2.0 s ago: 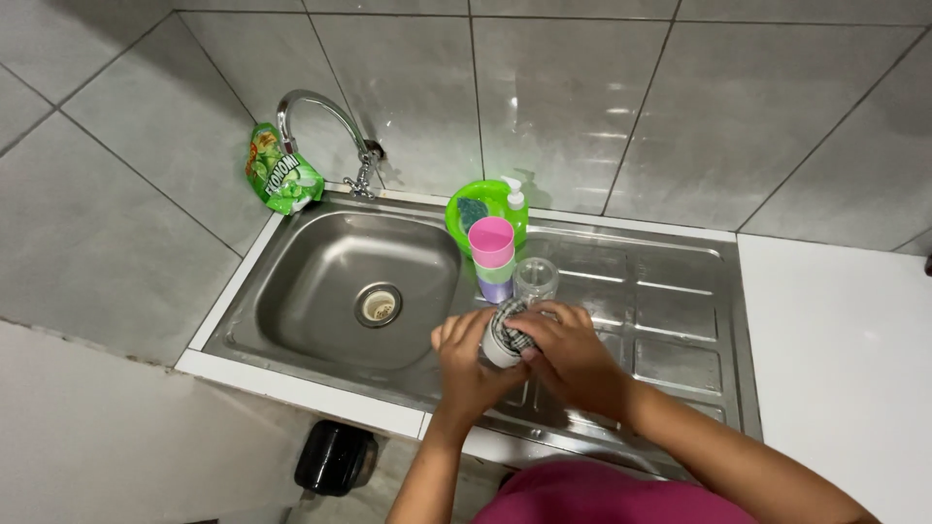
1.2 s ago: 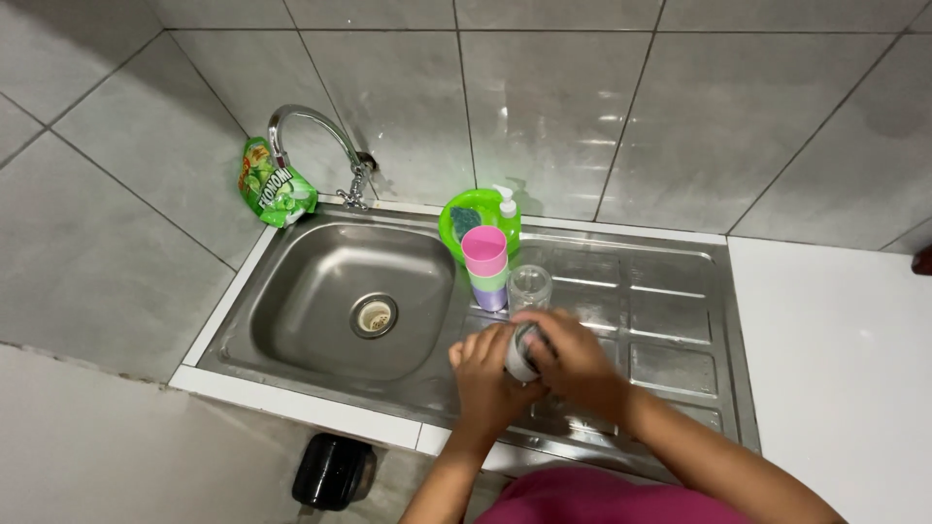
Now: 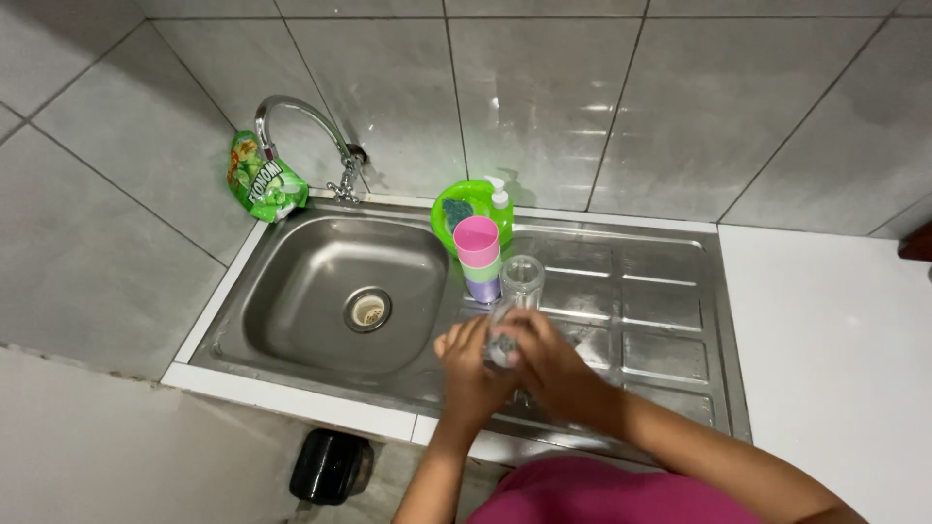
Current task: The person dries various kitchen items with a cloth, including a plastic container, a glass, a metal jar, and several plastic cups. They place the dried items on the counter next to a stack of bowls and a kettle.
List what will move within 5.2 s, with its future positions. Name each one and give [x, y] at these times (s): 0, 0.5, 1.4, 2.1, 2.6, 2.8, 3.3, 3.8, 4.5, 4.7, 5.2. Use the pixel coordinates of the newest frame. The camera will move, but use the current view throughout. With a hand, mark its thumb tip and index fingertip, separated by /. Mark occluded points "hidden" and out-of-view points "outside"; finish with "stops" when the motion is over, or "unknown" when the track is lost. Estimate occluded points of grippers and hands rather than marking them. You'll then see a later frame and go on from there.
grey blender blade base: [502, 345] [528, 355] [522, 338] [492, 311] [486, 320] [502, 328] [567, 338] [660, 360] [779, 385] [821, 393] outside
green-grey checked cloth: [513, 349] [549, 318] [536, 311] [541, 380] [512, 345] [536, 335] [603, 354] [810, 368] [884, 423] [887, 419] outside
left hand: [524, 358]/[501, 318] [549, 385]/[513, 328] [545, 360]/[515, 317] [494, 332]/[484, 294] [477, 328]/[481, 303] [495, 336]/[508, 312] [590, 358]/[560, 315] [683, 376]/[664, 338] [758, 346]/[807, 366] [804, 357]/[822, 382] [718, 371]/[702, 340]
right hand: [509, 357]/[496, 332] [549, 288]/[537, 281] [552, 307]/[522, 307] [550, 335]/[521, 353] [523, 363]/[512, 343] [548, 321]/[528, 313] [619, 333]/[590, 331] [836, 364]/[813, 329] [861, 436]/[871, 378] [847, 429]/[855, 383] [922, 391]/outside

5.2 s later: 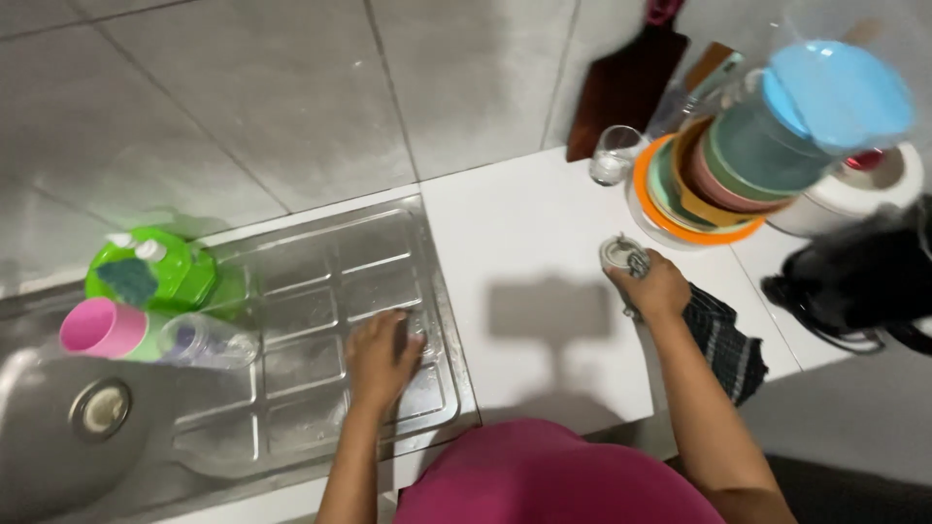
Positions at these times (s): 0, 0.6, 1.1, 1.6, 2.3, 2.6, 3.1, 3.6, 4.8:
green-grey checked cloth: [638, 268] [629, 281] [567, 328] [485, 341] [369, 350] [272, 421] [369, 365] [464, 317] [463, 305]
clear blender jar: [208, 344] [211, 338] [202, 354] [110, 427] [201, 392] [258, 380] [309, 362] [406, 350] [426, 338]
left hand: [424, 338]/[407, 312] [254, 336]/[204, 356] [233, 331]/[200, 350] [73, 452]/[118, 394] [235, 400]/[256, 369] [273, 382]/[302, 349] [305, 348]/[353, 331] [379, 337]/[399, 303] [432, 318]/[441, 290]
right hand: [606, 271]/[646, 253] [612, 270]/[638, 249] [545, 321]/[566, 297] [464, 338]/[478, 312] [361, 347]/[361, 322] [288, 459]/[267, 414] [371, 382]/[374, 323] [470, 288]/[442, 281] [466, 307]/[476, 260]

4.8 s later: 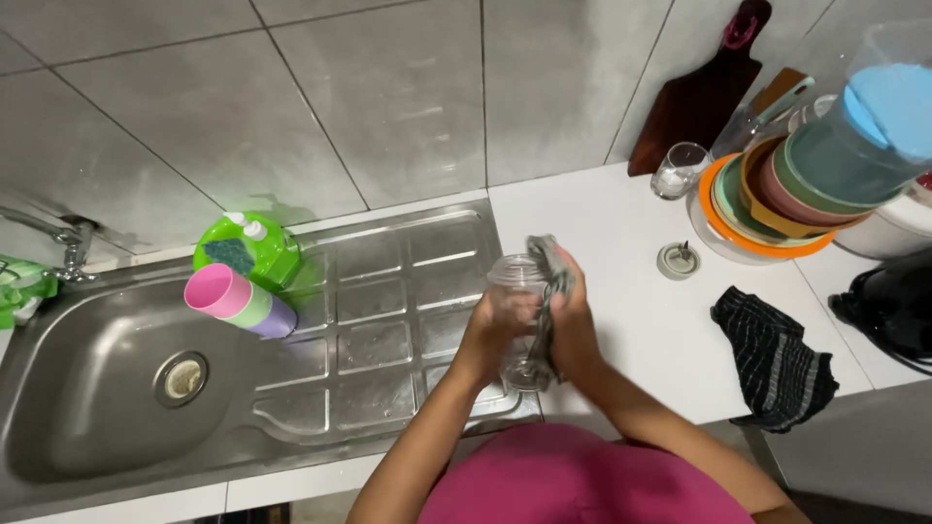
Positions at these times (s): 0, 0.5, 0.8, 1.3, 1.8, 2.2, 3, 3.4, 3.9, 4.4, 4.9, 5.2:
green-grey checked cloth: [548, 291] [545, 317] [538, 290] [541, 284] [548, 256] [508, 262] [497, 280] [491, 281] [550, 272] [559, 279] [574, 284] [569, 283]
clear blender jar: [518, 317] [501, 295] [491, 274] [491, 274] [513, 285] [501, 298] [510, 273] [512, 272] [521, 310] [522, 296] stops
left hand: [520, 300]/[521, 278] [490, 290]/[498, 252] [447, 253]/[504, 246] [447, 253]/[507, 250] [483, 261]/[512, 254] [474, 266]/[501, 252] [467, 268]/[472, 238] [482, 278]/[476, 242] [545, 328]/[506, 257] [543, 317]/[524, 253] [547, 340]/[542, 265] [539, 326]/[538, 260]
right hand: [555, 291]/[560, 250] [555, 294]/[521, 293] [548, 316]/[546, 282] [524, 319]/[547, 259] [586, 284]/[561, 242] [509, 319]/[499, 278] [517, 331]/[491, 296] [505, 338]/[481, 306] [561, 263]/[538, 247] [563, 257]/[555, 220] [577, 259]/[575, 208] [565, 280]/[575, 207]

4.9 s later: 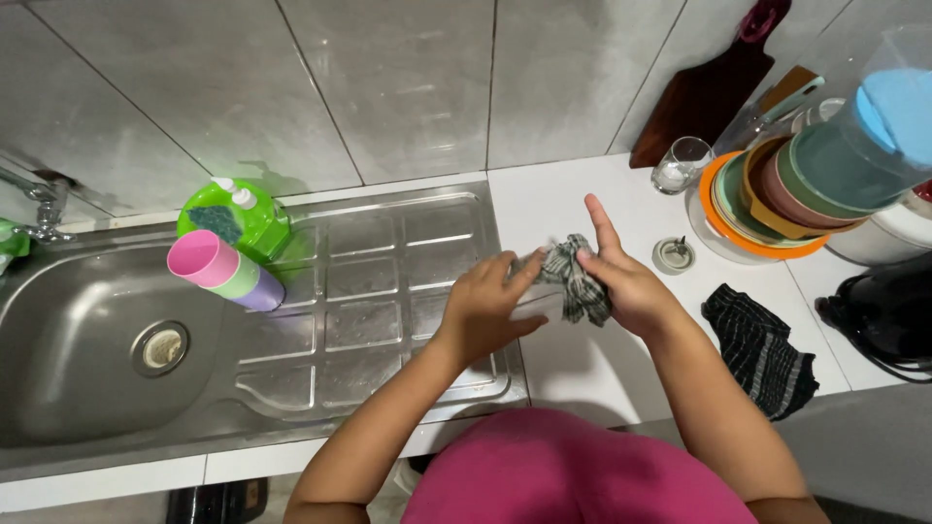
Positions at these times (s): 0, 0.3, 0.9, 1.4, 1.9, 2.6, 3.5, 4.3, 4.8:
grey blender blade base: [673, 255] [673, 255] [673, 255] [673, 255] [673, 255] [673, 255] [673, 255] [673, 255] [640, 277]
green-grey checked cloth: [575, 278] [571, 276] [590, 273] [584, 291] [588, 280] [587, 285] [505, 309] [669, 315] [706, 314]
clear blender jar: [530, 284] [526, 280] [539, 276] [529, 285] [542, 262] [451, 250] [475, 252] [435, 292] [514, 276]
left hand: [544, 332]/[545, 256] [538, 317]/[541, 250] [525, 325]/[532, 257] [515, 335]/[527, 255] [524, 311]/[510, 231] [413, 239]/[434, 220] [492, 270]/[449, 221] [390, 279]/[416, 276] [472, 264]/[499, 274]
right hand: [580, 252]/[581, 202] [567, 272]/[582, 201] [607, 242]/[589, 201] [586, 289]/[599, 205] [593, 263]/[616, 200] [590, 269]/[613, 218] [521, 279]/[497, 266] [668, 281]/[701, 251] [634, 296]/[645, 244]

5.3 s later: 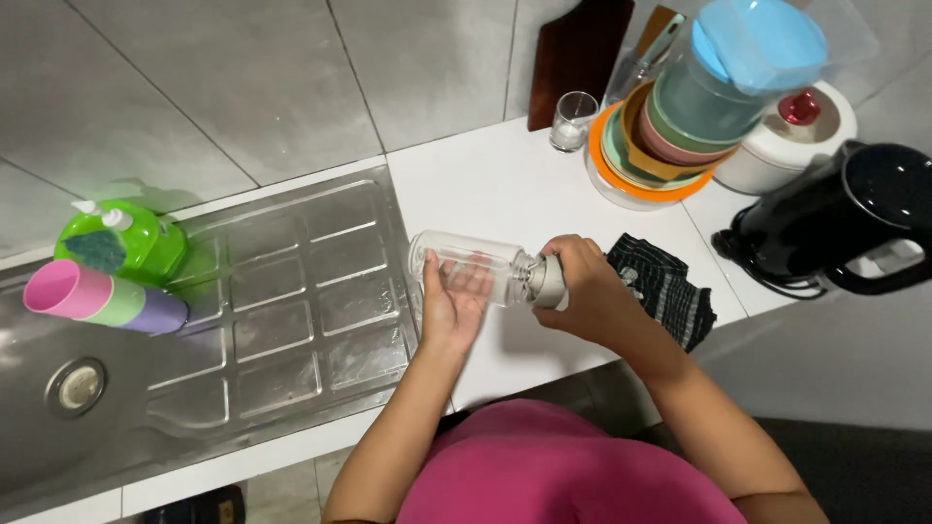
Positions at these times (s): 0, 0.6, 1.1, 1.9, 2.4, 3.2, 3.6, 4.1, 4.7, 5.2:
grey blender blade base: [546, 282] [527, 294] [520, 293] [488, 307] [520, 295] [715, 257] [813, 211] [788, 13] [732, 40] [735, 39]
clear blender jar: [469, 269] [466, 270] [453, 277] [425, 286] [455, 264] [689, 212] [842, 194] outside outside [731, 2]
left hand: [427, 256]/[456, 254] [424, 259]/[460, 256] [411, 270]/[444, 260] [389, 276]/[423, 269] [422, 256]/[449, 246] [728, 192]/[700, 145] [825, 255]/[816, 168] [750, 212]/[736, 185] [788, 199]/[777, 174] [789, 196]/[779, 173]
right hand: [540, 314]/[545, 258] [521, 327]/[524, 274] [504, 321]/[519, 266] [497, 322]/[521, 277] [536, 291]/[537, 286] [731, 259]/[703, 233] [833, 219]/[861, 155] outside [720, 15]/outside [728, 25]/outside

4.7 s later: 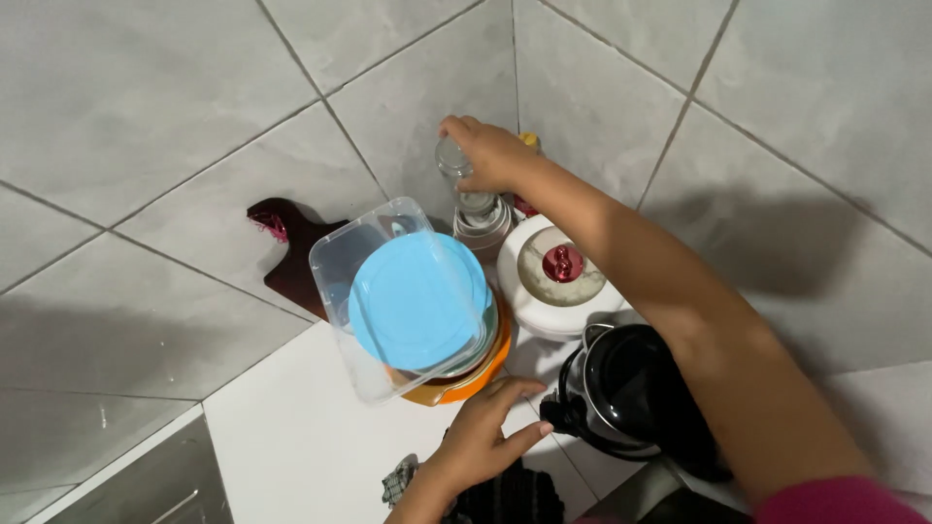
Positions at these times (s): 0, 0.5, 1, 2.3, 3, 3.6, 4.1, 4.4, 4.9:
green-grey checked cloth: [402, 482] [402, 482] [402, 482] [379, 484] outside outside outside outside outside
left hand: [548, 429]/[539, 386] [550, 422]/[543, 381] [542, 423]/[532, 385] outside outside outside outside outside outside
right hand: [461, 188]/[443, 133] [471, 197]/[440, 146] [455, 188]/[453, 127] [399, 494]/[367, 482] outside outside outside outside outside

